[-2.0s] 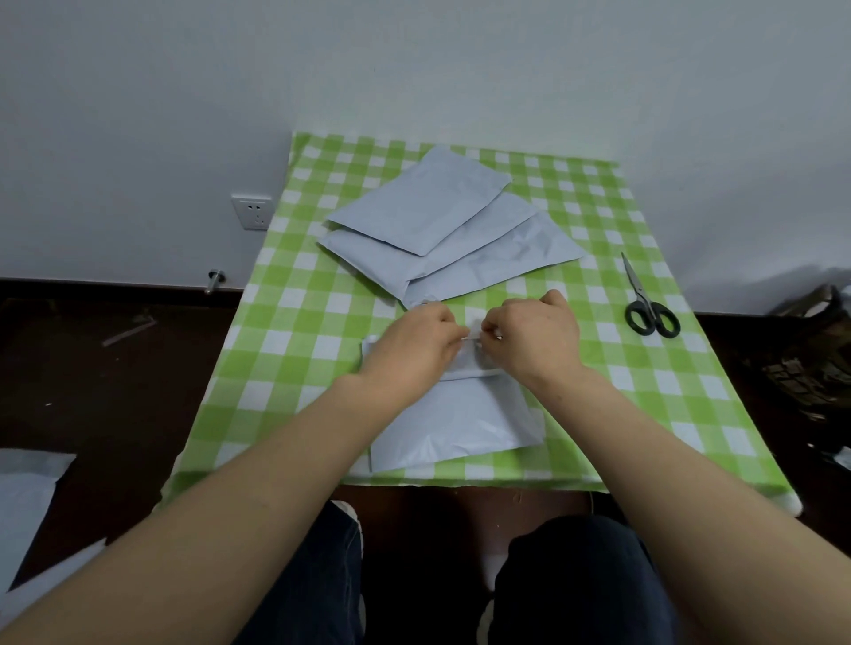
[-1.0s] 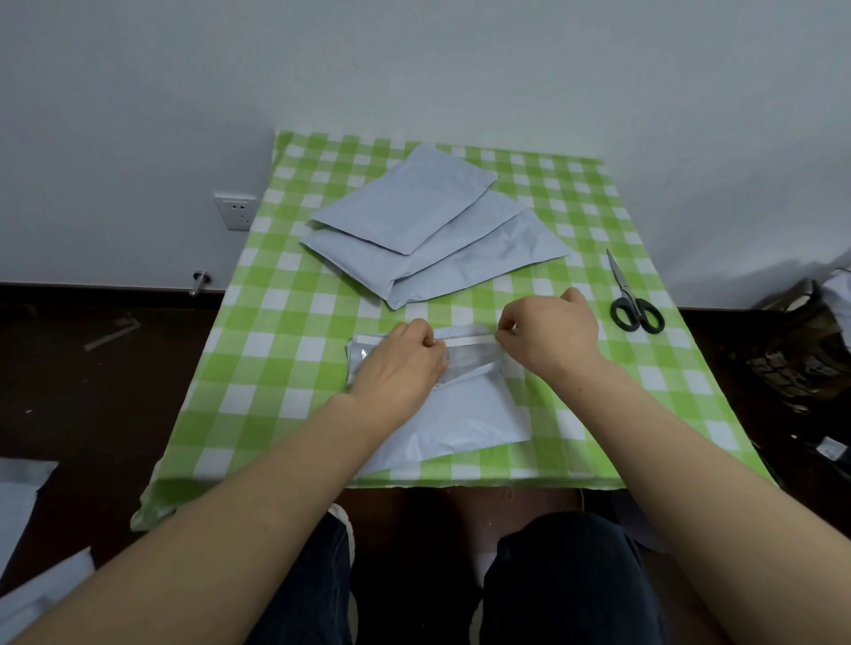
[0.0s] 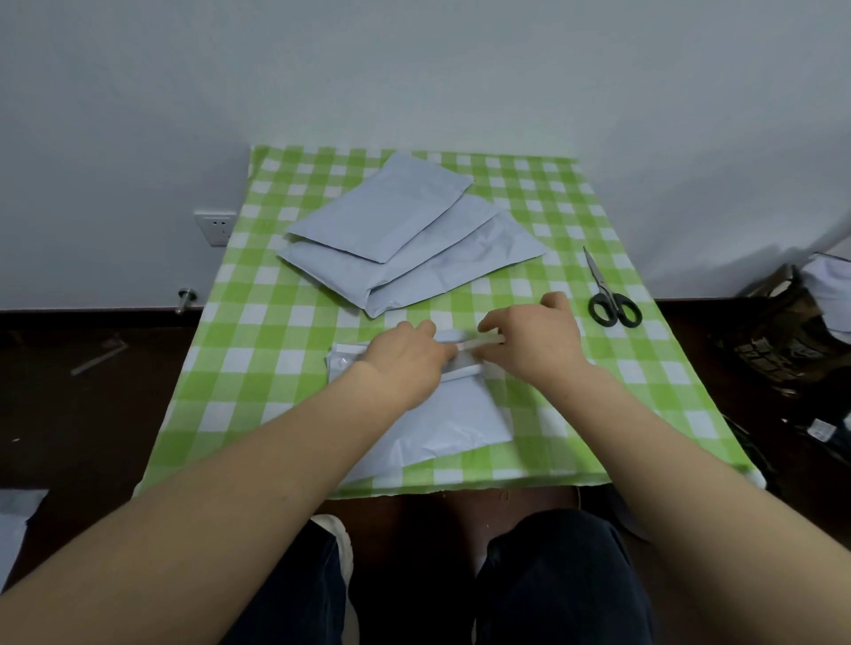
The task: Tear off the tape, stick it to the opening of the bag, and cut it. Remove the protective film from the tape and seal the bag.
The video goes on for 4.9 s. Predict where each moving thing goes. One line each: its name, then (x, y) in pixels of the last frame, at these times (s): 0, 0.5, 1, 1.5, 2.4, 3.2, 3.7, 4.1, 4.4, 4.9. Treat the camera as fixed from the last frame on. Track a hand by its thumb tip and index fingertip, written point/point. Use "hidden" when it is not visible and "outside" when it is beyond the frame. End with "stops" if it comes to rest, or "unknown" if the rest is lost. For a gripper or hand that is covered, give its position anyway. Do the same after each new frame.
black-handled scissors: (606, 293) (606, 293) (607, 292) (610, 291) (547, 409) (509, 389) (517, 392) (558, 325) (569, 332) (588, 338)
thin white tape roll: hidden (497, 319) (474, 320) (451, 314) (434, 308) (431, 312) (429, 314) (436, 310) (461, 296) (599, 314)
left hand: (426, 349)/(457, 335) (495, 337)/(473, 301) (458, 332)/(458, 326) (445, 337)/(445, 338) (441, 342)/(438, 335) (440, 346)/(440, 338) (438, 350)/(441, 343) (445, 343)/(446, 340) (469, 330)/(470, 332) (476, 323)/(472, 315)
right hand: (476, 336)/(482, 329) (530, 306)/(508, 296) (633, 310)/(638, 323) (605, 308)/(635, 323) (548, 385)/(529, 456) (490, 367)/(495, 424) (501, 369)/(511, 421) (547, 347)/(569, 375) (590, 354)/(575, 358) (598, 339)/(598, 347)

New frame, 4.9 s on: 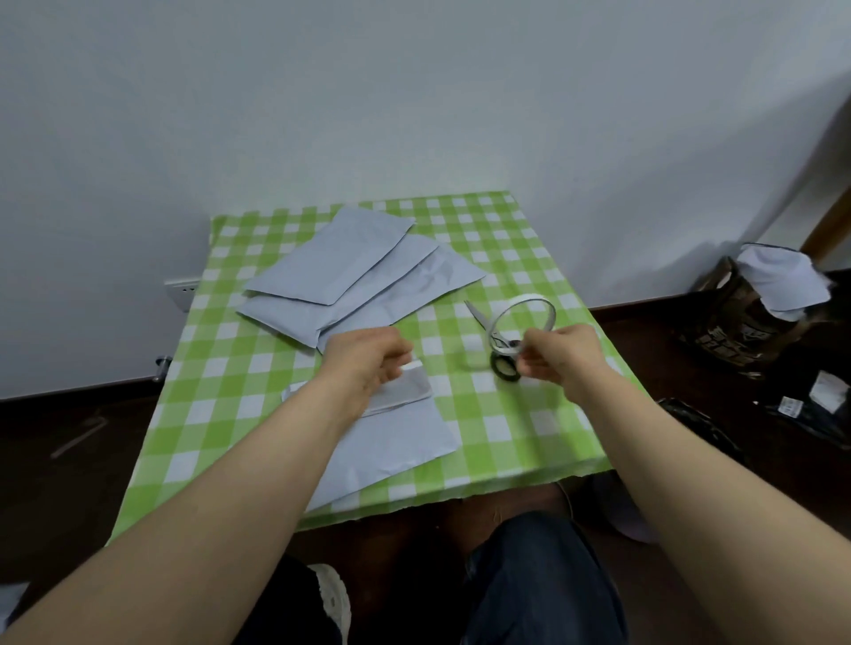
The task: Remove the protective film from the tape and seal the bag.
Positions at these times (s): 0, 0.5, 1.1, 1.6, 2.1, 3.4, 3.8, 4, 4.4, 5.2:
thin white tape roll: (523, 323) (536, 348) stops
left hand: (410, 345)/(407, 339) (387, 382)/(375, 356) (392, 350)/(394, 339) (397, 351)/(397, 360) (402, 354)/(401, 364) (400, 364)/(395, 364) (400, 356)/(401, 360) (394, 359)/(395, 366) (385, 362)/(390, 370) (373, 358)/(379, 368)
right hand: (526, 345)/(525, 352) (448, 353)/(445, 365) (412, 350)/(414, 355) (408, 356)/(413, 363) (415, 363)/(416, 369) (414, 373)/(415, 373) (408, 374)/(402, 372) (406, 373)/(401, 371) (403, 368)/(403, 373) (412, 368)/(412, 370)

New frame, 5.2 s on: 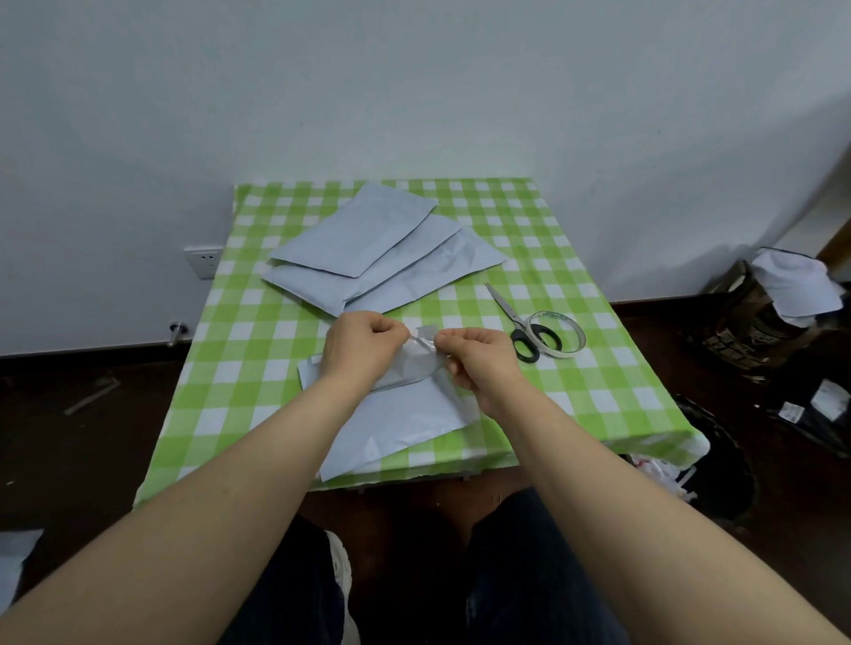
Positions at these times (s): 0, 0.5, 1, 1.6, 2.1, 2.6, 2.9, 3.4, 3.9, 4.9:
folded white mailer bag: (396, 406) (391, 396) (390, 396) (398, 391) (396, 377) (396, 377) (396, 377) (396, 377) (396, 377) (401, 396)
white tape backing strip: (420, 340) (353, 318) (329, 324) (212, 287) (400, 278) (735, 397) (766, 446) (730, 434) hidden hidden
left hand: (400, 329)/(405, 340) (328, 319)/(328, 323) (324, 322)/(321, 314) (184, 292)/(176, 270) (400, 280)/(402, 271) (682, 340)/(689, 343) (753, 370)/(752, 372) (728, 362)/(726, 363) (678, 349)/(682, 352) (334, 406)/(354, 417)
right hand: (436, 342)/(437, 344) (451, 344)/(448, 342) (455, 345)/(454, 345) (467, 355)/(464, 353) (437, 303)/(437, 303) (756, 428)/(742, 426) (775, 465)/(748, 472) (725, 463)/(718, 459) (741, 382)/(724, 368) (454, 363)/(461, 337)

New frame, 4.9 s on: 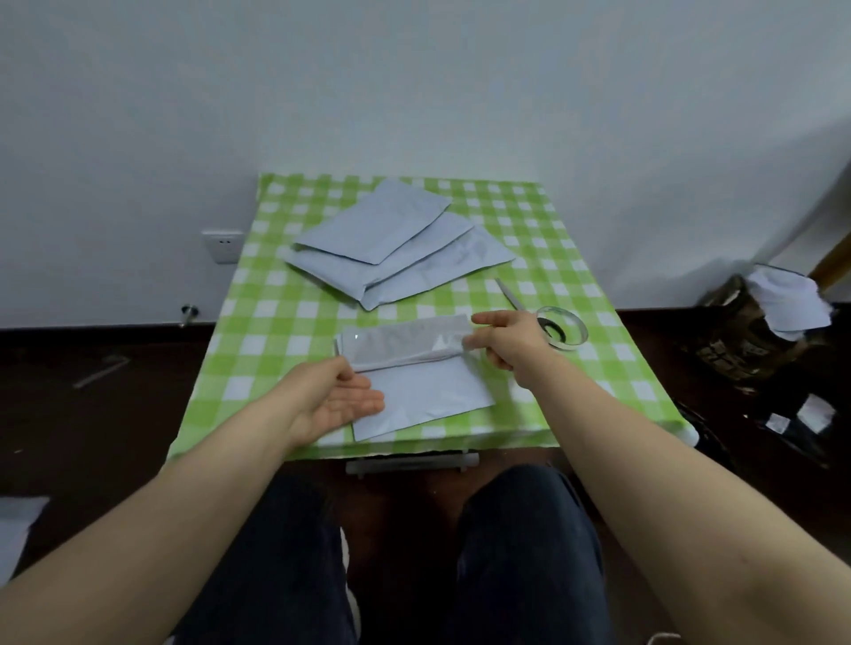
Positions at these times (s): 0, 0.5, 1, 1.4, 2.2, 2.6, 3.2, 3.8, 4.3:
left hand: (355, 379)/(372, 391) (329, 361)/(357, 401) (362, 407)/(352, 412) (368, 419)/(354, 425) stops
right hand: (466, 347)/(473, 324) (493, 352)/(484, 355) (469, 388)/(477, 390) (471, 402)/(485, 401) (470, 408)/(496, 403) (469, 408)/(492, 404) (470, 411)/(493, 407) stops

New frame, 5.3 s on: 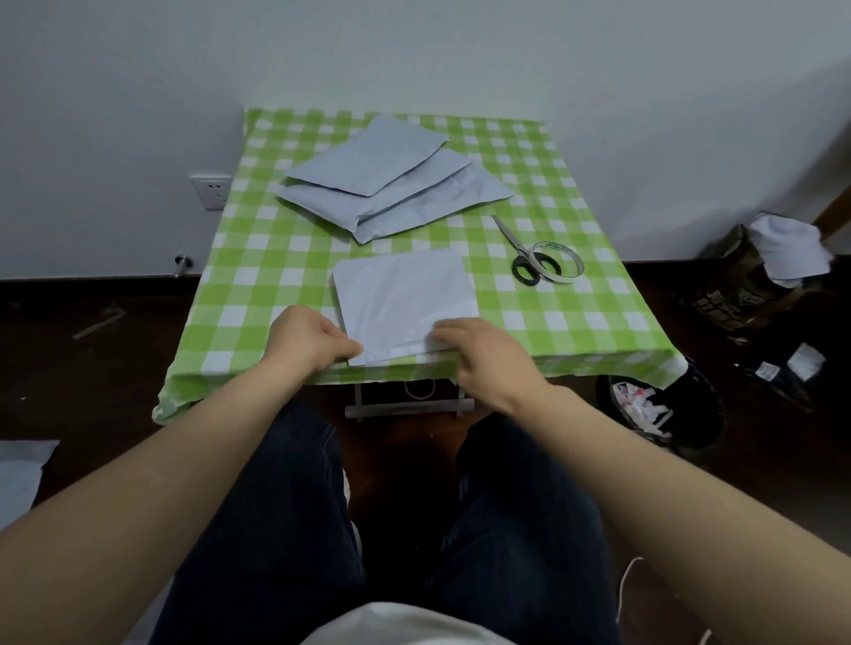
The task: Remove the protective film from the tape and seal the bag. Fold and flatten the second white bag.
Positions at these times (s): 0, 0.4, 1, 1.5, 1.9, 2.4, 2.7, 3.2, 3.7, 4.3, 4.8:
folded white mailer bag: (404, 303) (406, 300) (406, 302) (407, 298) (408, 300) (407, 301) (402, 291) (400, 291) (404, 290) (405, 291) (422, 277)
left hand: (361, 347)/(346, 350) (373, 351)/(351, 358) (364, 355)/(346, 359) (391, 390)/(410, 333) (332, 397)/(350, 359) (353, 377)/(353, 363) (338, 354)/(340, 345) (369, 380)/(371, 339) (356, 384)/(357, 352) (344, 334)/(339, 322) (373, 293)/(342, 277)
right hand: (466, 360)/(431, 330) (449, 388)/(420, 352) (457, 386)/(420, 337) (456, 382)/(426, 332) (461, 381)/(436, 334) (453, 361)/(442, 348) (440, 353)/(424, 332) (438, 369)/(432, 339) (452, 363)/(445, 344) (485, 328)/(480, 329) (463, 308)/(480, 308)

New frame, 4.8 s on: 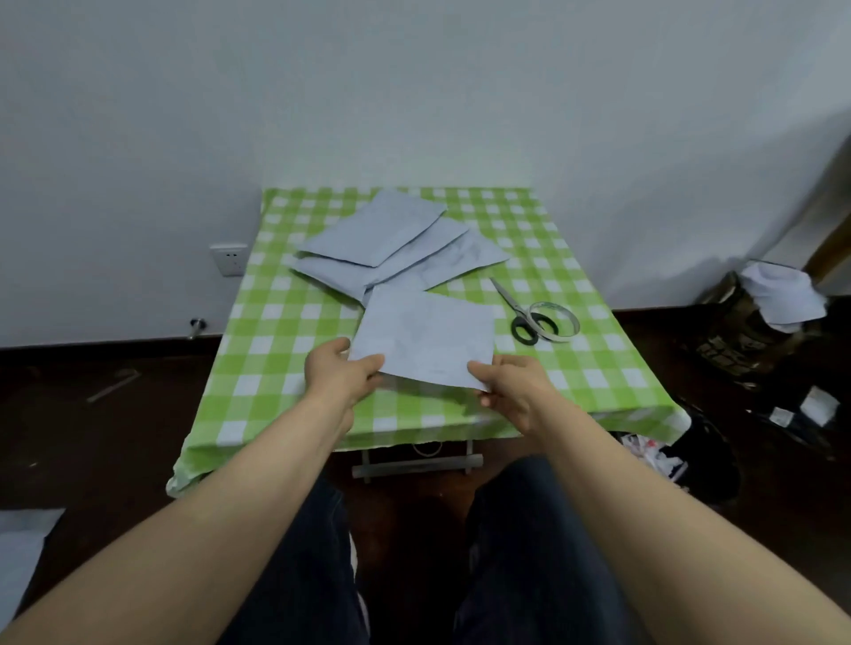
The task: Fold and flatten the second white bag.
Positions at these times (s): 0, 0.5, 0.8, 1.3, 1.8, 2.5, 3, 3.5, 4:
folded white mailer bag: (425, 338) (500, 222) (476, 221) stops
long white mailer bag: (374, 227) (374, 227) (369, 224) (369, 220) (390, 252) (412, 345) (418, 360) (412, 373) (417, 366)
left hand: (380, 359)/(351, 344) (356, 265)/(353, 254) (381, 262)/(364, 241) (368, 258)/(372, 261) (393, 288)/(387, 284) (389, 304)/(356, 304) (384, 323)/(383, 318) (399, 323)/(389, 324) (394, 336)/(381, 325)
right hand: (466, 370)/(482, 370) (510, 249)/(509, 242) (454, 254)/(459, 253) (431, 270)/(422, 263) (414, 254)/(413, 271) (458, 328)/(458, 313) (456, 314)/(459, 311) (440, 327)/(446, 325) (438, 338)/(453, 328)

